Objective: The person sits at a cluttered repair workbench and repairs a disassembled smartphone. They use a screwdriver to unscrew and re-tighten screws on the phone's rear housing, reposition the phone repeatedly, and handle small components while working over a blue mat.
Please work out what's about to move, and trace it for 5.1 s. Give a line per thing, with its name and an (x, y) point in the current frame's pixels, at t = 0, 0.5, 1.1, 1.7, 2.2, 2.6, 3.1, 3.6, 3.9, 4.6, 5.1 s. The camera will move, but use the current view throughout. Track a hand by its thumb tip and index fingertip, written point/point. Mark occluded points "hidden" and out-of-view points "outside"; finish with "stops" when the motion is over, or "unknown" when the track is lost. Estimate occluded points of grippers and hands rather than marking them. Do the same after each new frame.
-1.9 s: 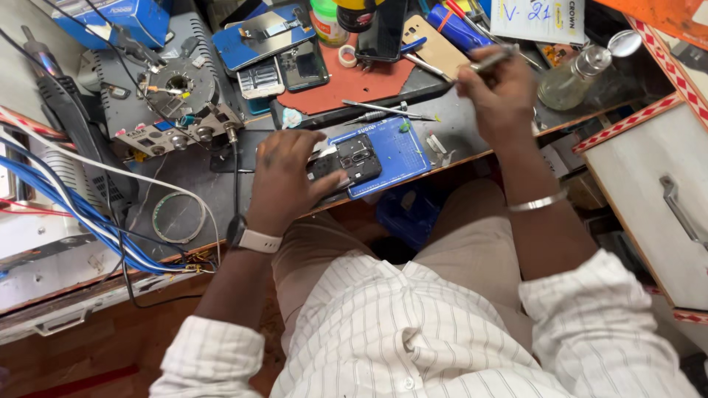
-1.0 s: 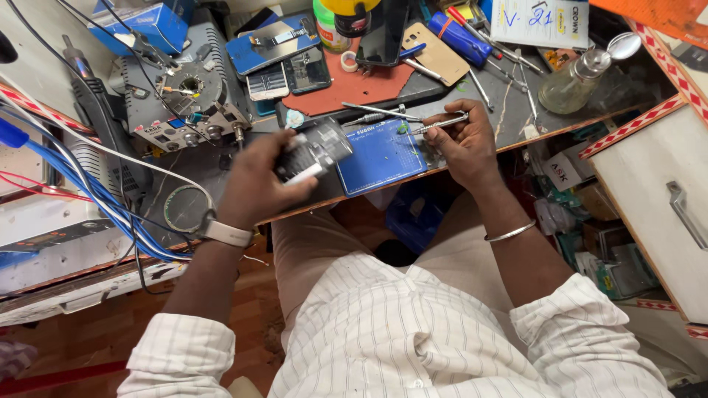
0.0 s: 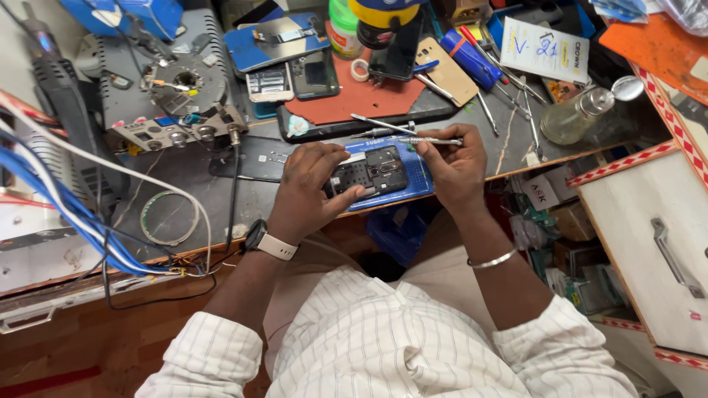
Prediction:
black smartphone with open back: (365, 176) (359, 179) (361, 178) (359, 181) (358, 183) (357, 182) (355, 183) (354, 184) (356, 184) (335, 161) (284, 164)
silver precision screwdriver with knurled grip: (429, 140) (397, 173) (410, 161) (387, 150) (371, 152) hidden hidden hidden (422, 121) (436, 143) (379, 173)
left hand: (360, 191)/(345, 157) (354, 186)/(352, 177) (362, 199)/(349, 159) (363, 199)/(353, 173) (361, 201)/(352, 174) (360, 199)/(352, 173) (358, 201)/(350, 174) (358, 201)/(350, 174) (361, 214)/(344, 162) (339, 201)/(311, 145) (291, 202)/(273, 157)
right hand: (419, 138)/(438, 127) (393, 177)/(411, 162) (401, 168)/(422, 140) (385, 153)/(389, 128) (358, 156)/(363, 127) (362, 157)/(361, 129) (359, 155)/(363, 125) (360, 158)/(360, 125) (404, 123)/(423, 93) (429, 140)/(450, 113) (379, 181)/(387, 156)

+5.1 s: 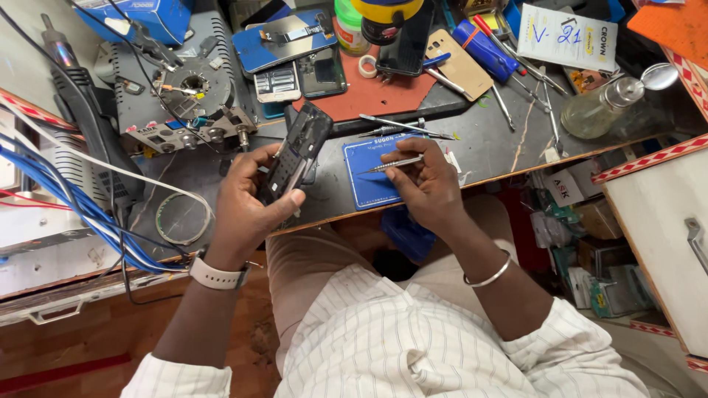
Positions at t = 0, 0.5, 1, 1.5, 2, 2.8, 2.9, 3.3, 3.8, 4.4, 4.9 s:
black smartphone with open back: (294, 155) (307, 154) (311, 152) (309, 151) (307, 153) (310, 152) (310, 152) (313, 152) (315, 153) (298, 150) (319, 166)
silver precision screwdriver with knurled grip: (392, 165) (386, 164) (386, 161) (386, 164) (385, 161) (383, 167) (385, 164) (391, 166) (387, 133) (357, 173) (417, 133)
slim silver blade tool: (405, 127) (405, 127) (405, 127) (405, 127) (405, 127) (405, 127) (405, 127) (405, 127) (409, 157) (392, 142) (392, 142)
left hand: (301, 194)/(284, 148) (312, 193)/(293, 150) (317, 190)/(296, 145) (314, 188)/(293, 144) (315, 191)/(293, 146) (317, 187)/(288, 145) (318, 187)/(288, 143) (322, 188)/(289, 143) (322, 189)/(288, 143) (308, 185)/(272, 142) (326, 201)/(291, 151)
right hand: (391, 172)/(399, 147) (385, 170)/(393, 146) (383, 168)/(392, 145) (383, 169)/(393, 148) (381, 167)/(392, 147) (380, 170)/(390, 151) (381, 168)/(392, 149) (389, 171)/(399, 151) (403, 160)/(416, 139) (361, 179)/(358, 170) (402, 145)/(410, 137)

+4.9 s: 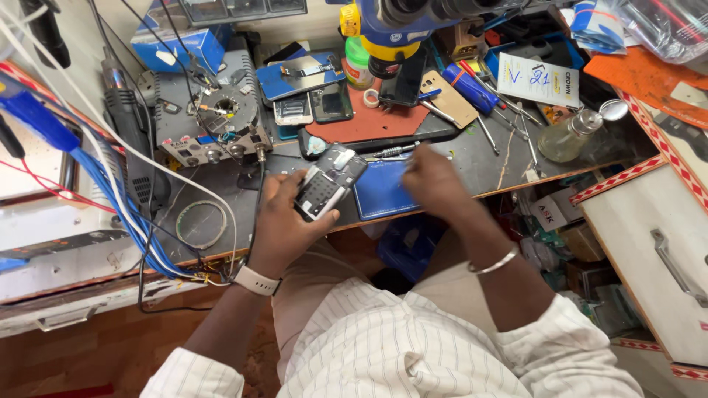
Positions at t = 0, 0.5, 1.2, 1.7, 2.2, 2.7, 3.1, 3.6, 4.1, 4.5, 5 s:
black smartphone with open back: (330, 182) (371, 191) (372, 195) (375, 192) (374, 191) (374, 190) (373, 191) (373, 191) stops
silver precision screwdriver with knurled grip: (416, 157) (443, 170) (405, 186) (438, 168) (451, 178) (418, 183) (406, 181) (402, 177) (404, 173) (405, 173) (378, 156)
left hand: (335, 214)/(305, 169) (368, 220)/(357, 168) (372, 223)/(365, 182) (372, 222)/(365, 180) (371, 219)/(367, 185) (372, 221)/(368, 185) (373, 219)/(368, 184) (373, 217)/(369, 184) (372, 216)/(369, 182) (373, 216)/(370, 181) (360, 200)/(356, 174)
right hand: (402, 166)/(409, 160) (424, 177)/(436, 153) (402, 196)/(399, 166) (420, 176)/(424, 167) (439, 181)/(449, 166) (417, 185)/(423, 175) (398, 188)/(407, 164) (394, 185)/(398, 159) (395, 185)/(395, 153) (396, 177)/(398, 154) (368, 150)/(375, 131)

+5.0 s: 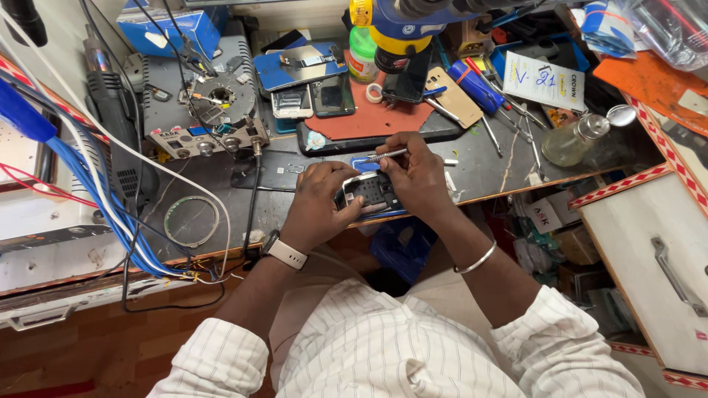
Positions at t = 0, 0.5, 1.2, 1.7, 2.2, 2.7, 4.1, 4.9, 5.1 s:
silver precision screwdriver with knurled grip: (382, 156) (382, 156) (382, 153) (383, 151) (395, 147) (393, 150) (392, 151) (423, 155) (433, 157)
left hand: (362, 201)/(358, 174) (354, 191)/(352, 170) (352, 190)/(351, 170) (352, 191)/(351, 171) (353, 189)/(351, 169) (372, 209)/(359, 175) (356, 168)/(349, 160) (357, 151)/(355, 147) (350, 131)/(342, 130)
right hand: (372, 150)/(380, 130) (376, 150)/(385, 133) (375, 143)/(386, 128) (377, 142)/(388, 127) (384, 136)/(393, 122) (378, 138)/(386, 123) (380, 140)/(388, 125) (420, 147)/(433, 134) (428, 148)/(441, 136)

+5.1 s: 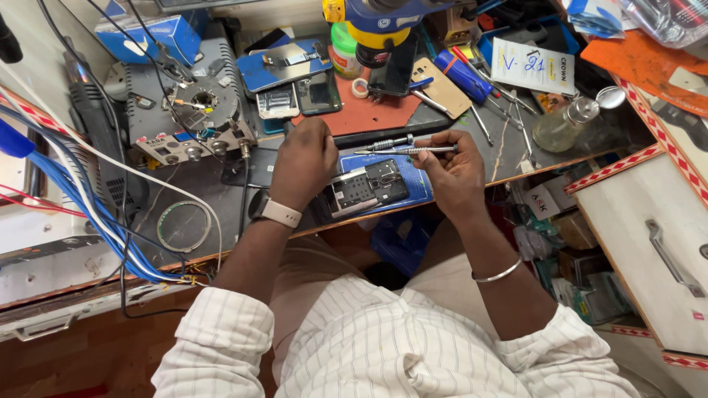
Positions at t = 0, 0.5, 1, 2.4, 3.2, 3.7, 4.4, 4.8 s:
black smartphone with open back: (366, 189) (366, 189) (366, 189) (353, 191) (352, 189) (356, 189) stops
silver precision screwdriver with knurled grip: (420, 150) (410, 152) (400, 163) (366, 198) (358, 198) (370, 188) (398, 160) (393, 163)
left hand: (336, 129)/(328, 128) (338, 146)/(345, 145) (344, 152)/(344, 150) (319, 201)/(326, 197) (316, 198)/(323, 200) (326, 206)/(322, 187) (349, 218)/(323, 169) (348, 218)/(323, 170)
right hand: (415, 142)/(427, 129) (407, 145)/(419, 132) (394, 156)/(403, 141) (367, 205)/(376, 188) (359, 206)/(368, 189) (370, 196)/(380, 174) (397, 165)/(399, 135) (393, 167)/(392, 139)

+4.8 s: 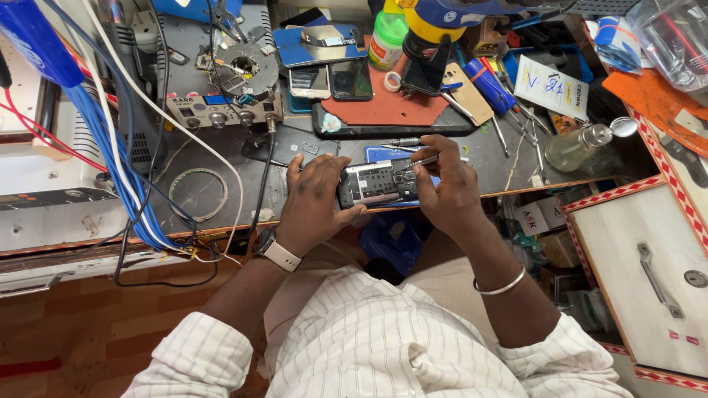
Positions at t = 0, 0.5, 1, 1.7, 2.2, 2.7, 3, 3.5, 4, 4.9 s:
silver precision screwdriver with knurled grip: (420, 163) (415, 162) (416, 154) (414, 155) (415, 156) (414, 155) (414, 153) (402, 148) (311, 75) (387, 143)
right hand: (418, 166)/(424, 139) (400, 163)/(410, 138) (402, 157)/(411, 135) (402, 160)/(409, 131) (403, 159)/(411, 127) (403, 160)/(412, 131) (405, 158)/(413, 131) (400, 148)/(408, 132) (297, 59)/(305, 45) (384, 145)/(386, 119)

